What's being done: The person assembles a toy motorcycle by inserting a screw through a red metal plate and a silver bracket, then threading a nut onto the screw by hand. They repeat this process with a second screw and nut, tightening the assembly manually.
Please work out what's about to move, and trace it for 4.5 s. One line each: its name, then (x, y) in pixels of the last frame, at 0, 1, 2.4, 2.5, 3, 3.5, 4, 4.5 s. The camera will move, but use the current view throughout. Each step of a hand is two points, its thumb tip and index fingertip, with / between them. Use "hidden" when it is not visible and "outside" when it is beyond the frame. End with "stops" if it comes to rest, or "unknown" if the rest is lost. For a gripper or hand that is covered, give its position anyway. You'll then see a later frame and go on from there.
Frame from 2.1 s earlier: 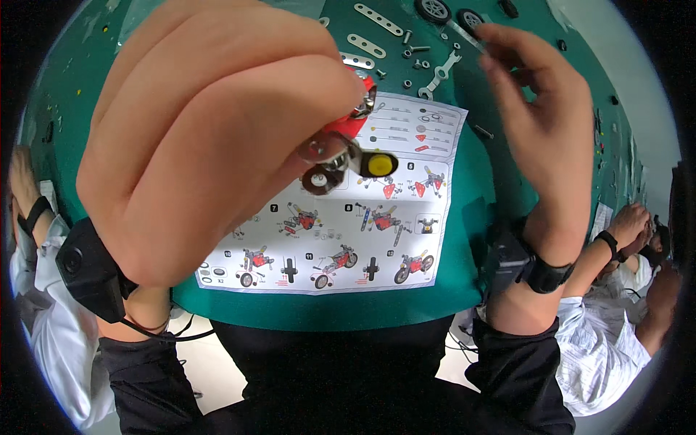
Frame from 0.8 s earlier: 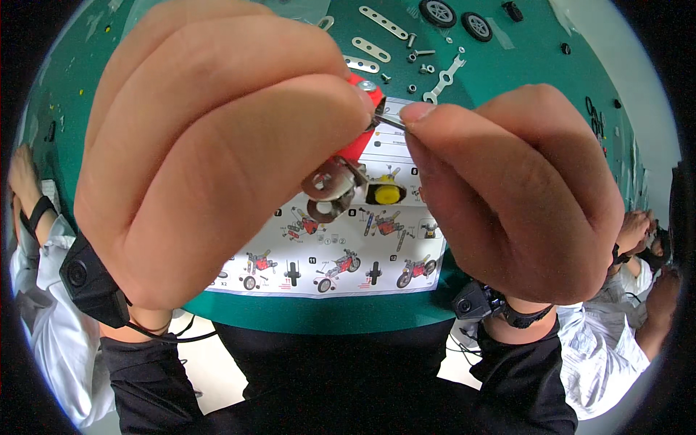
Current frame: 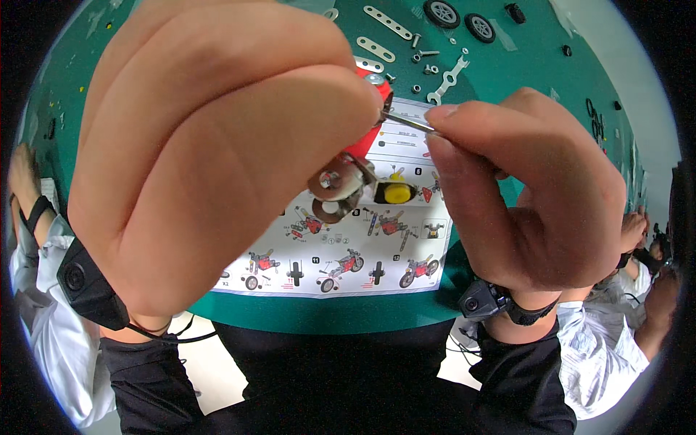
red and silver toy motorcycle assembly: (356, 152) (352, 142) (362, 149) (353, 156) (393, 179) (385, 170) (377, 171) (337, 141)
small flat metal screwdriver: (413, 124) (421, 114) (439, 107) stops
small silver nut: hidden (399, 121) (431, 121) (395, 144) hidden hidden hidden hidden
left hand: (269, 141)/(329, 98) (264, 128)/(331, 87) (307, 145)/(355, 90) (309, 160)/(353, 100) (304, 193)/(334, 130) (284, 175)/(322, 112) (273, 186)/(280, 121) (257, 116)/(297, 52)
right hand: (442, 142)/(447, 108) (462, 135)/(456, 106) (438, 128)/(453, 113) (427, 148)/(441, 123) (421, 174)/(422, 125) (392, 137)/(404, 102) (428, 159)/(431, 118) (490, 123)/(494, 108)

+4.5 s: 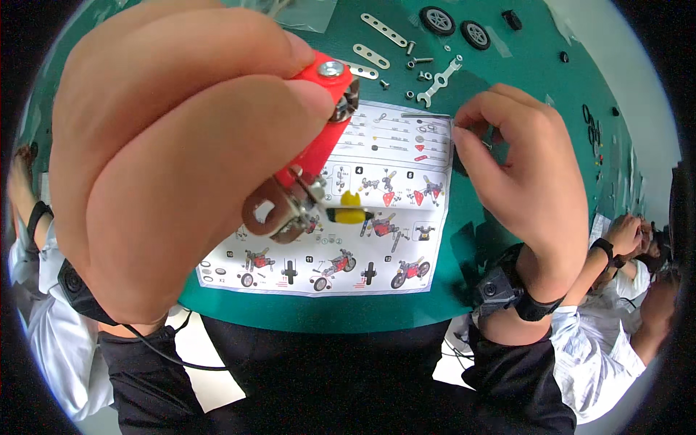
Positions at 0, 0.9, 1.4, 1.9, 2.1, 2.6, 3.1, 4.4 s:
red and silver toy motorcycle assembly: (313, 158) (331, 156) (336, 160) (325, 173) (323, 174) (325, 198) (343, 211) (351, 218)
small flat metal screwdriver: (426, 115) (431, 106) (447, 97) (464, 70) (443, 111) (380, 158) (383, 171) (404, 163)
paper instruction sheet: (332, 197) (326, 194) (356, 175) (342, 192) stops
left hand: (238, 131)/(266, 75) (257, 140)/(300, 94) (276, 139)/(313, 103) (274, 155)/(310, 121) (268, 162)/(292, 121) (270, 182)/(286, 136) (277, 207)/(300, 147) (243, 189)/(264, 153)
right hand: (476, 130)/(481, 115) (461, 115)/(469, 103) (481, 110)/(476, 97) (485, 94)/(487, 84) (457, 129)/(477, 107) (424, 188)/(425, 162) (411, 188)/(408, 167) (432, 172)/(446, 158)

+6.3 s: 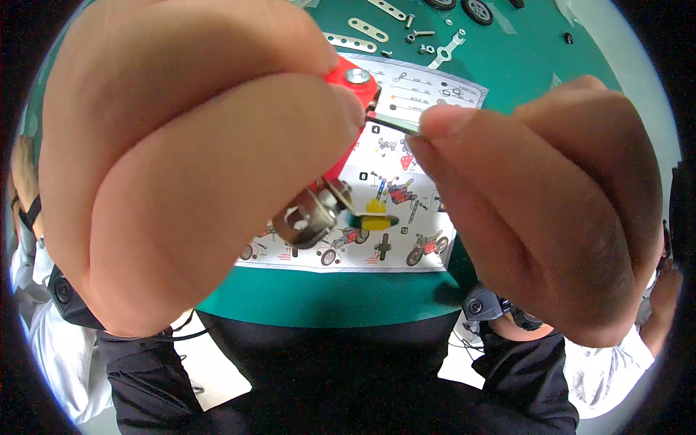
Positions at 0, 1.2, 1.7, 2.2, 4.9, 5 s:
red and silver toy motorcycle assembly: (333, 169) (294, 193) (316, 187) (307, 189) (321, 175) (309, 176)
small flat metal screwdriver: (398, 125) hidden hidden (380, 121) hidden hidden
left hand: (259, 155)/(255, 97) (237, 168)/(219, 123) (245, 158)/(231, 114) (245, 156)/(230, 110) (252, 138)/(238, 96) (239, 146)/(221, 106)

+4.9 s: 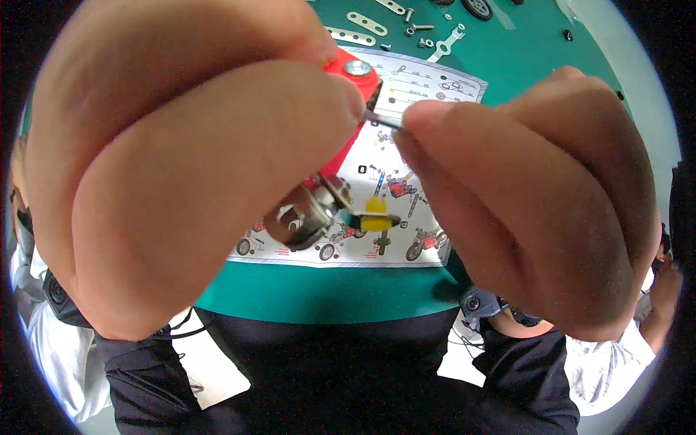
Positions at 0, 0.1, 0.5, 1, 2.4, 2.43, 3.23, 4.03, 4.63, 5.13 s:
red and silver toy motorcycle assembly: (328, 165) (317, 167) (308, 115) (303, 83) (333, 197) (334, 198) (311, 180) (298, 172) (292, 159) (296, 124)
small flat metal screwdriver: hidden hidden (408, 93) (427, 86) (427, 86) (427, 86) hidden hidden hidden hidden
left hand: (259, 128)/(248, 85) (245, 137)/(230, 94) (247, 112)/(257, 53) (250, 84)/(297, 37) (265, 156)/(239, 126) (261, 161)/(235, 132) (207, 124)/(240, 54) (257, 162)/(284, 48) (279, 171)/(335, 78) (262, 144)/(314, 53)

